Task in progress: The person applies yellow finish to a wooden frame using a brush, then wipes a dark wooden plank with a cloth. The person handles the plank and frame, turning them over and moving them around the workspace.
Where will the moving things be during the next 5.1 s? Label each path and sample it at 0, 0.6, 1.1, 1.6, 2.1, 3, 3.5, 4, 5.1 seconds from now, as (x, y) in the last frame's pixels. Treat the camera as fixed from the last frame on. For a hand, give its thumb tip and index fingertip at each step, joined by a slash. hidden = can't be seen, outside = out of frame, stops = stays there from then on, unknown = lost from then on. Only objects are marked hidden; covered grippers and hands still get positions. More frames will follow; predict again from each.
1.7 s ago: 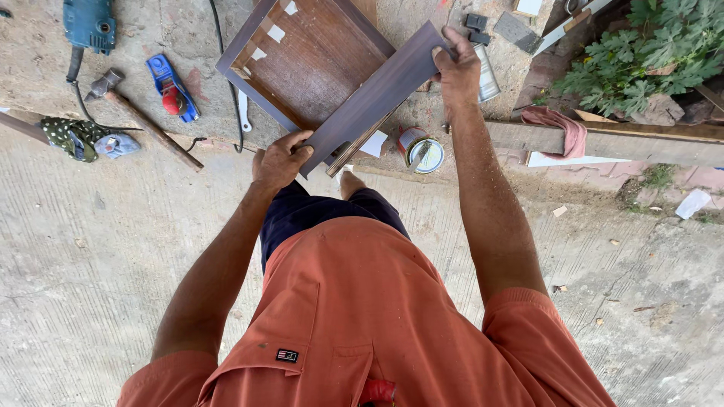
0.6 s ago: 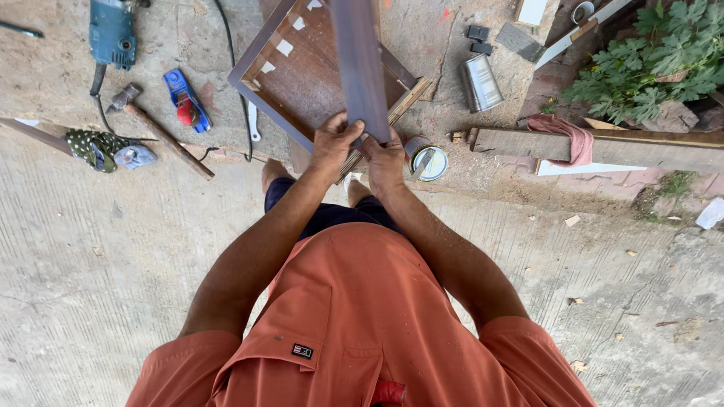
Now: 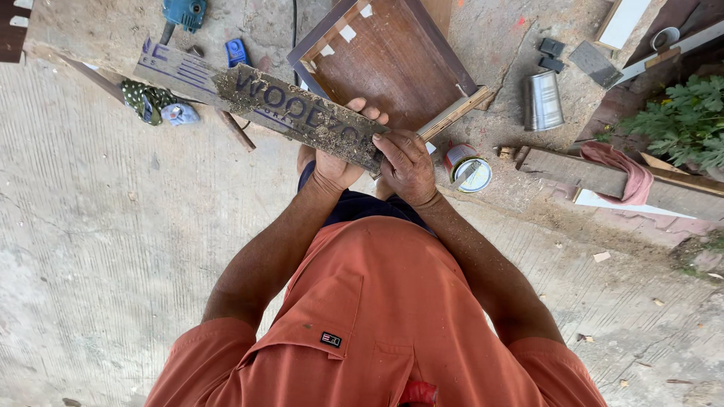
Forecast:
notched laminate strip with printed back: (262, 104) (288, 103) (267, 100) (234, 197) (297, 229) stops
left hand: (337, 111)/(361, 104) (332, 116)/(361, 112) (317, 130)/(338, 130) (241, 233)/(250, 233) (244, 217)/(247, 216) (142, 246)/(143, 237) (13, 147)/(9, 137) outside outside
right hand: (388, 156)/(377, 138) (374, 163)/(365, 155) (359, 185)/(356, 162) (375, 188)/(367, 170) (309, 186)/(298, 170) (113, 166)/(108, 153) (38, 101)/(30, 83) (74, 183)/(95, 176) outside

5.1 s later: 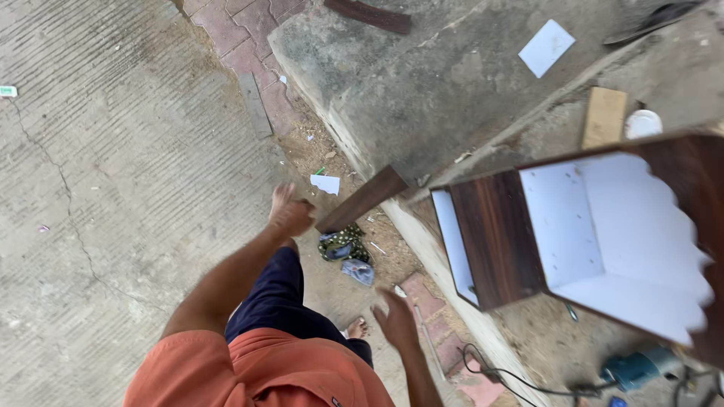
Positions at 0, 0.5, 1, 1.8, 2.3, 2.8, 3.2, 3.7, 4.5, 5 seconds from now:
dark wood-grain laminate strip: (368, 15) (368, 15) (362, 9) (281, 41) (323, 53) (322, 195) (425, 392) outside outside outside
left hand: (312, 220)/(315, 208) (317, 22)/(313, 15) outside/(340, 3) (262, 44)/(258, 46) (336, 68)/(328, 62) (342, 194)/(336, 188) (401, 379)/(395, 369) outside outside outside
right hand: (372, 308)/(377, 287) (384, 79)/(415, 76) (385, 94)/(412, 93) (273, 313)/(291, 299) (306, 248)/(327, 245) outside outside outside outside outside

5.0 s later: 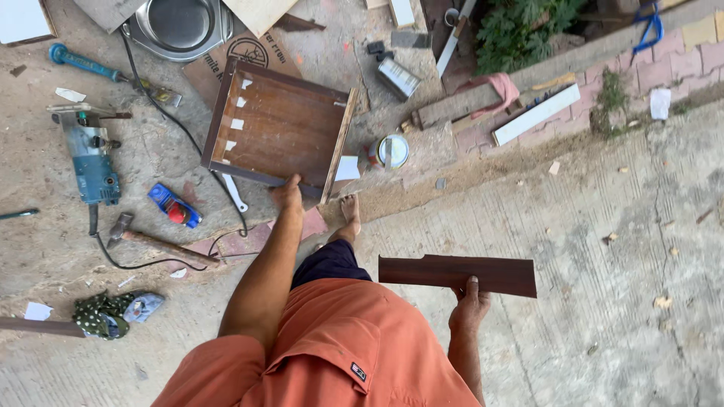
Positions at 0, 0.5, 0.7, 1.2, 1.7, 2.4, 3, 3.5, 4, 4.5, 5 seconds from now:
dark wood-grain laminate strip: (457, 275) (480, 189) (483, 161) (499, 127) (417, 95) (286, 140) (279, 141) stops
wooden drawer frame: (281, 128) (276, 88) (299, 11) outside outside stops
left hand: (297, 165)/(277, 170) (282, 151)/(269, 146) (298, 67)/(286, 67) outside (388, 144)/(380, 141) (310, 166)/(293, 163) (285, 214)/(276, 207) (282, 225)/(276, 221) (279, 225)/(271, 224) (280, 210)/(272, 207) (305, 174)/(288, 163)
right hand: (475, 279)/(475, 271) (491, 198)/(488, 192) (492, 169)/(487, 169) (503, 139)/(497, 133) (420, 91)/(412, 89) (346, 162)/(337, 143) (346, 199)/(336, 188) (344, 191)/(335, 180) (338, 197)/(329, 184) (314, 158)/(304, 123) (306, 100)/(307, 78)

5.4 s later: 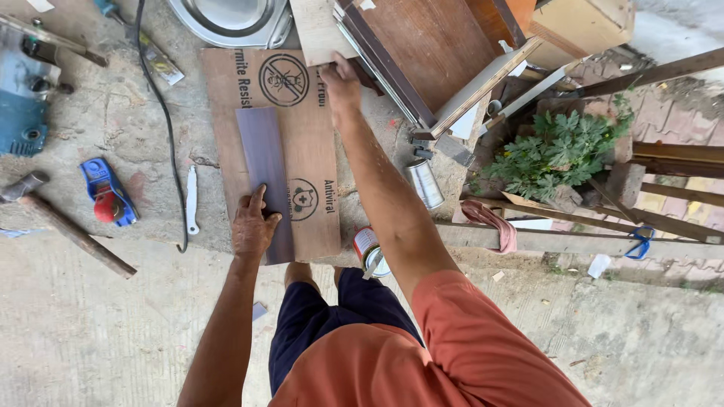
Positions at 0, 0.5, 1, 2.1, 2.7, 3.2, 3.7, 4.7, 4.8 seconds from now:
dark wood-grain laminate strip: (266, 183) (262, 184) (265, 183) (257, 183) (255, 181) (259, 192) (265, 191) (277, 172) (272, 171)
pale plywood piece: (320, 28) outside outside (276, 57) stops
white laminated board: hidden hidden hidden hidden outside hidden hidden (232, 218) (195, 231)
left hand: (280, 219)/(262, 187) (275, 219)/(255, 181) (276, 214)/(253, 172) (215, 145)/(209, 128) outside unknown
right hand: (316, 63)/(332, 46) (301, 37)/(307, 24) (245, 51)/(249, 35) (245, 132)/(248, 97) (261, 150)/(267, 119) (257, 157)/(265, 124) (256, 149)/(264, 113) (271, 148)/(263, 134) (272, 163)/(252, 141)

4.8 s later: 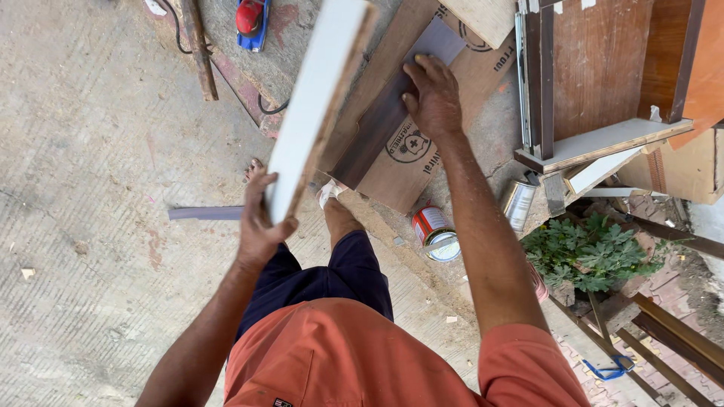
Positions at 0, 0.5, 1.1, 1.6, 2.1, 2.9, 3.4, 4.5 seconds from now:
dark wood-grain laminate strip: (396, 104) (388, 109) (546, 190) (499, 164) (419, 82) (414, 74) (414, 74) (402, 93)
white laminated board: (319, 107) (307, 108) (308, 105) (325, 108) (269, 90) (433, 116) (424, 110) (421, 114)
left hand: (295, 222)/(274, 176) (286, 214)/(269, 175) (286, 208)/(270, 167) (297, 208)/(283, 168) (266, 204)/(250, 166) (379, 203)/(372, 160) (388, 195)/(372, 142) (352, 184)/(366, 154)
right hand: (406, 97)/(409, 65) (424, 64)/(466, 32) (652, 168)/(673, 163) (600, 120)/(620, 110) (444, 167)/(465, 163) (417, 179)/(420, 173) (415, 97)/(482, 86) (399, 107)/(460, 82)

